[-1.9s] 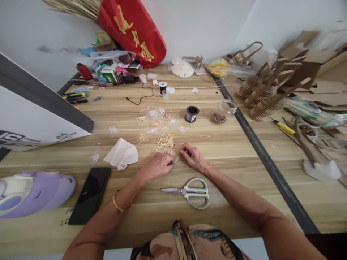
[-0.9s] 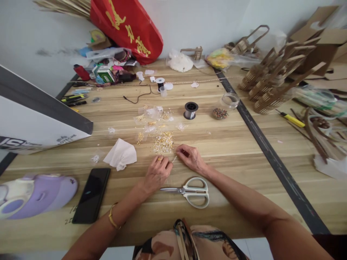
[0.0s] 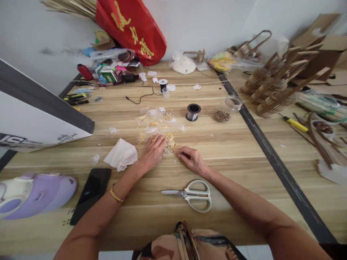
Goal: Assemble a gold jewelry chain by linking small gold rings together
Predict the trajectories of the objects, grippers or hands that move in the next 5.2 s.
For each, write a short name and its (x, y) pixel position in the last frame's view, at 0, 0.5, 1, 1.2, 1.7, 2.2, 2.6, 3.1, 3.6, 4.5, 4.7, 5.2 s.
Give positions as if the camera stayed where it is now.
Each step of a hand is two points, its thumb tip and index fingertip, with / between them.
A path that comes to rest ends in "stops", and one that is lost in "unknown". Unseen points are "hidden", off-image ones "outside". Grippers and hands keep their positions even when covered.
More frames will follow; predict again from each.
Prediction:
left hand: (163, 147)/(168, 141) (181, 157)/(177, 157) (176, 155)/(175, 159) (175, 155)/(174, 159) (175, 155)/(174, 158) (175, 155)/(174, 158) (174, 153)/(174, 156) (168, 146)/(169, 149) (166, 146)/(167, 146) (163, 143)/(165, 144) (166, 144)/(168, 144) (166, 143)/(167, 145)

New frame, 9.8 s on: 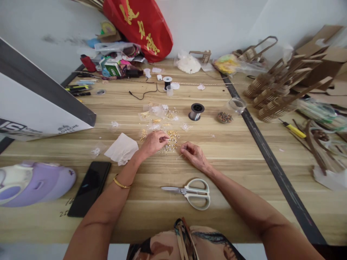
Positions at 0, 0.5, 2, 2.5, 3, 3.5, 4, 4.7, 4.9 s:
left hand: (168, 141)/(170, 140) (170, 145)/(171, 146) (173, 149)/(174, 150) (173, 149)/(173, 150) (171, 145)/(172, 146) (173, 144)/(174, 144) (176, 146)/(174, 145) stops

